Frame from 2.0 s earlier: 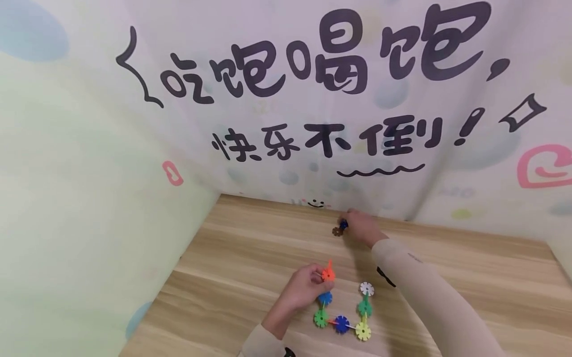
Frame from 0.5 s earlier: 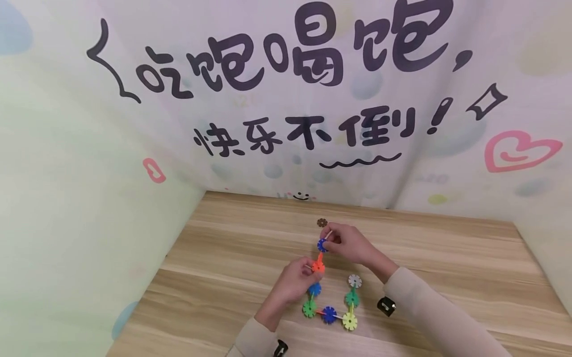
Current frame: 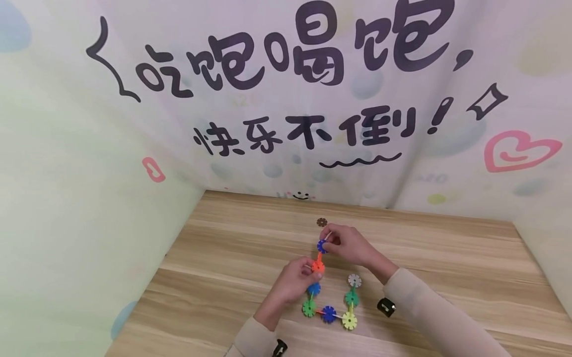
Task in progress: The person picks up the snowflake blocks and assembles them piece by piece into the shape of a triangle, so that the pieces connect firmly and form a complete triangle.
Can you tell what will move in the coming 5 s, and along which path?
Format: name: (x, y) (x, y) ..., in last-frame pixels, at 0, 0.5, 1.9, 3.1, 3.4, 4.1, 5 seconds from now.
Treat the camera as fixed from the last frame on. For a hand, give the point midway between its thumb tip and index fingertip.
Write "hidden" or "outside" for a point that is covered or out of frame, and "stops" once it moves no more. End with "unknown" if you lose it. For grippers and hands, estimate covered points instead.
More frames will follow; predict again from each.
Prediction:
multicolored snowflake block chain: (329, 314) (328, 314) (323, 305) (322, 302) (320, 303) (319, 304) (317, 308)
dark blue snowflake block: (322, 246) (320, 248) (309, 240) (315, 246) (312, 247) (310, 247) (308, 250)
left hand: (320, 272) (319, 270) (312, 262) (309, 261) (317, 260) (340, 267) (341, 273)
right hand: (320, 243) (320, 246) (352, 270) (348, 264) (345, 265) (343, 266) (324, 220)

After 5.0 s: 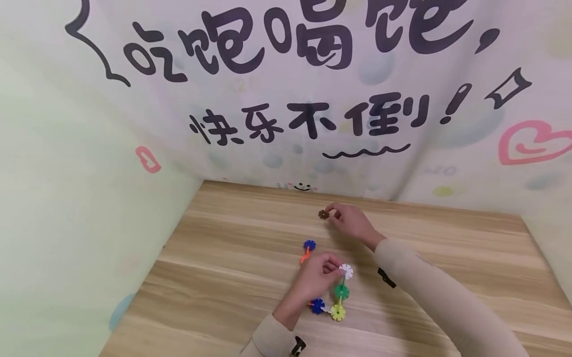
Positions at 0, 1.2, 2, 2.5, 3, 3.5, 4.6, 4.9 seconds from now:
brown snowflake block: (324, 214) (327, 217) (348, 241) (354, 254) (353, 264) (352, 266) (357, 265) (359, 265)
right hand: (326, 214) (325, 218) (348, 238) (353, 253) (353, 260) (351, 263) (358, 275) (358, 276)

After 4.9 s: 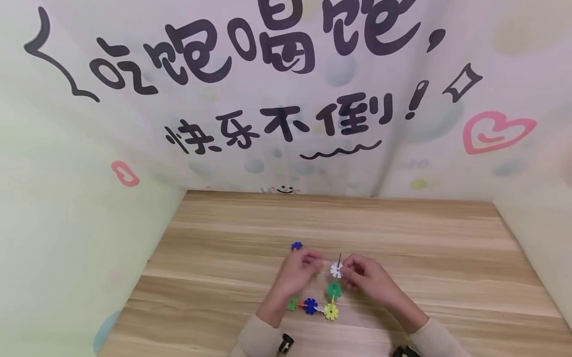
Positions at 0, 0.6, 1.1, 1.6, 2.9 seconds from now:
dark blue snowflake block: (297, 246) (294, 244) (298, 243) (305, 247) (309, 250)
brown snowflake block: (340, 261) (343, 259) (341, 258) (326, 260) (312, 261)
left hand: (321, 260) (287, 245) (292, 248) (303, 253) (306, 255)
right hand: (340, 271) (342, 270) (341, 268) (328, 268) (317, 267)

